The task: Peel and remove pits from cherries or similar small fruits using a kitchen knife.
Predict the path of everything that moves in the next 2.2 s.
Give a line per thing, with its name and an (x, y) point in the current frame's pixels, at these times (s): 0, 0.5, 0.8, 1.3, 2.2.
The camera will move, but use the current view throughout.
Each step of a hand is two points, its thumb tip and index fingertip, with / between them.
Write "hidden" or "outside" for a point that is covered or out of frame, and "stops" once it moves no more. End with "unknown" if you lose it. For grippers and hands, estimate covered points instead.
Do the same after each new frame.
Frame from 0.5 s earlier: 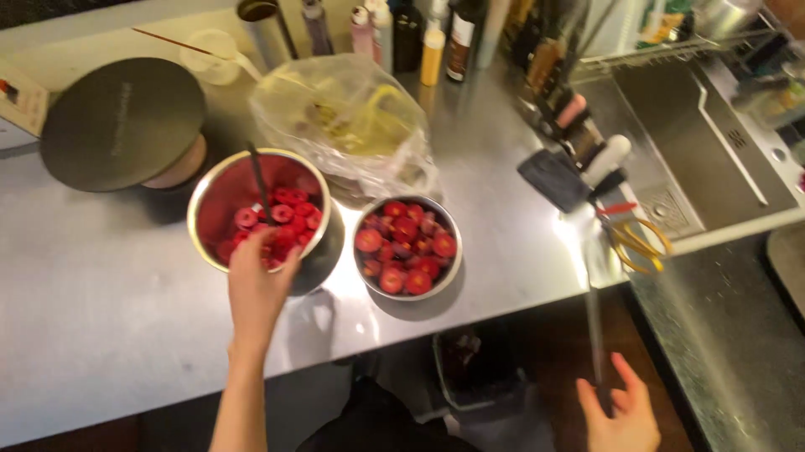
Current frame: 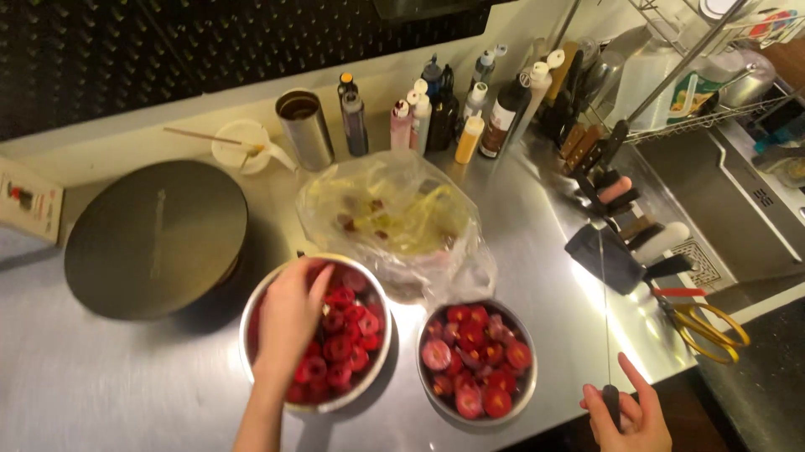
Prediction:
long kitchen knife with black handle: (608, 336) (587, 328) (589, 323) (593, 358) (629, 424)
small dark red plum: hidden hidden (381, 198) (522, 338) (610, 440)
left hand: (331, 278)/(324, 268) (388, 221)/(386, 211) (389, 205)/(383, 193) (500, 333)/(511, 292) outside/(599, 412)
right hand: (585, 393)/(621, 361) (559, 388)/(599, 364) (565, 391)/(605, 364) (646, 446)/(603, 396) outside/(636, 444)

